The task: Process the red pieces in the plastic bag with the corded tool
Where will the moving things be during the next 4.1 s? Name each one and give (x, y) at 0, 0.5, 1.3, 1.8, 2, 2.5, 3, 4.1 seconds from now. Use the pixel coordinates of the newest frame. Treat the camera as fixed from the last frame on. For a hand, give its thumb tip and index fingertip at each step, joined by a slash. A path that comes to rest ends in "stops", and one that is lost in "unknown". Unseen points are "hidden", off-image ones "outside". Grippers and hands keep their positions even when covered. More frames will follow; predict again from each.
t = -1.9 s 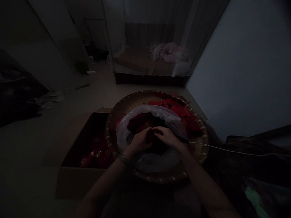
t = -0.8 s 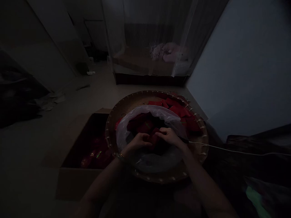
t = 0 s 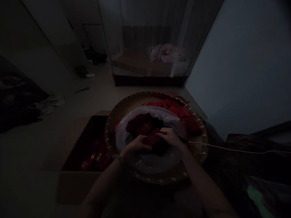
red foil pouch: (152, 139) (153, 140) (150, 132) (150, 134) (153, 134) (158, 141) (160, 139) (159, 138)
black corded heat sealer: (175, 139) (175, 139) (174, 138) (177, 137) (178, 134) (177, 135) (178, 132) (175, 133)
left hand: (152, 150)/(152, 144) (154, 150)/(153, 145) (154, 133)/(153, 133) (154, 139)/(152, 134) (156, 141)/(155, 135) (162, 148)/(162, 142) (159, 149)/(159, 146) (157, 147)/(157, 144)
right hand: (156, 134)/(159, 138) (153, 131)/(157, 135) (166, 134)/(165, 129) (170, 138)/(169, 132) (171, 135)/(171, 129) (167, 134)/(165, 131) (171, 133)/(170, 129) (169, 133)/(168, 129)

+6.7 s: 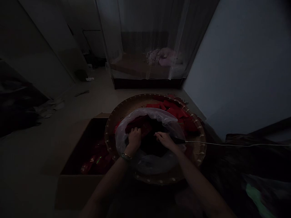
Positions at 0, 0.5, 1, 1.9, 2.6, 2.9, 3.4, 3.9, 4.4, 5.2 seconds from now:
left hand: (138, 133)/(139, 132) (149, 135)/(150, 132) (149, 136)/(149, 132) (149, 136)/(150, 136) (148, 132)/(149, 129) (146, 129)/(149, 129) (151, 142)/(153, 133) (149, 140)/(152, 134) (148, 140)/(150, 133) (148, 140)/(149, 133)
right hand: (156, 133)/(154, 137) (154, 134)/(151, 134) (153, 136)/(147, 130) (157, 132)/(156, 135) (156, 132)/(155, 131) (155, 135)/(150, 134) (156, 130)/(153, 138) (156, 131)/(154, 138) (158, 129)/(154, 122) (161, 128)/(157, 128)

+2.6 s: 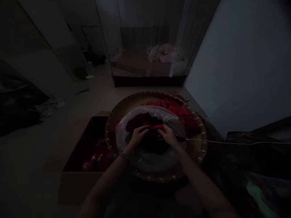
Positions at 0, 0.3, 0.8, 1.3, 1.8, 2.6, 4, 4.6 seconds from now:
red foil pouch: (154, 128) (154, 132) (153, 135) (151, 135) (149, 134) stops
left hand: (148, 130)/(150, 128) (146, 128)/(150, 127) (152, 140)/(154, 131) (149, 138)/(152, 132) stops
right hand: (157, 130)/(155, 129) (155, 133)/(151, 132) (156, 128)/(153, 136) (157, 129)/(154, 136) (159, 127)/(154, 120) (162, 126)/(158, 126) (164, 125)/(160, 124) (166, 124)/(161, 121)

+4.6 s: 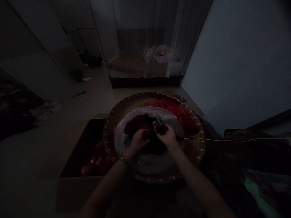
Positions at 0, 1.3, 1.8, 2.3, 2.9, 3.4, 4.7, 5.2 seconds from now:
handful of dark tea leaves: (161, 129) (155, 129) hidden hidden hidden hidden hidden hidden
right hand: (164, 125)/(159, 121) (162, 120)/(154, 121) (160, 127)/(152, 125) (153, 131)/(150, 123) (154, 135)/(150, 133) (156, 142)/(153, 141) (153, 133)/(151, 131) (158, 131)/(156, 131)

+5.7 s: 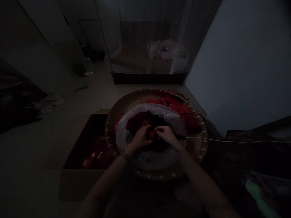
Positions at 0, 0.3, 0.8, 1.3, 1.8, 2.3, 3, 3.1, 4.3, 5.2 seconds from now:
red foil pouch: (151, 134) (151, 135) (150, 132) (154, 130) (155, 132) (153, 131) (145, 128) (145, 128) (154, 133) (148, 130)
left hand: (152, 140)/(152, 128) (151, 140)/(152, 131) (153, 138)/(149, 132) (152, 139)/(152, 131) (152, 137)/(153, 133) (152, 137)/(152, 131) (148, 133)/(149, 127) (148, 133)/(149, 127) (154, 138)/(154, 133) (150, 130)/(149, 130)
right hand: (157, 132)/(155, 131) (154, 131)/(153, 128) (153, 130)/(154, 130) (157, 128)/(157, 129) (159, 137)/(155, 132) (160, 129)/(158, 129) (163, 129)/(163, 127) (162, 130)/(161, 127) (154, 127)/(157, 132) (152, 131)/(154, 131)

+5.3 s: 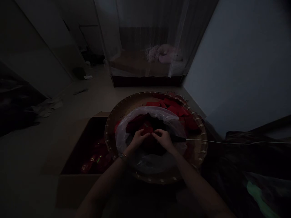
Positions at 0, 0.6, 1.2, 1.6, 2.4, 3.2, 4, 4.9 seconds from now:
red foil pouch: (148, 133) (150, 136) (150, 138) (148, 134) (153, 139) (156, 140) (156, 141) (150, 127)
black corded heat sealer: (174, 139) (174, 139) (174, 139) (173, 138) (170, 132) (171, 132) (169, 132) (173, 137)
left hand: (151, 134)/(150, 132) (152, 135)/(151, 136) (154, 140)/(152, 140) (153, 138)/(151, 136) (157, 142)/(156, 140) (157, 149)/(157, 146) (157, 149)/(156, 146) (149, 132)/(147, 132)
right hand: (152, 133)/(153, 134) (153, 132)/(155, 134) (152, 134)/(153, 135) (163, 137)/(162, 130) (166, 136)/(163, 129) (164, 133)/(162, 130) (163, 134)/(162, 130) (166, 133)/(166, 130)

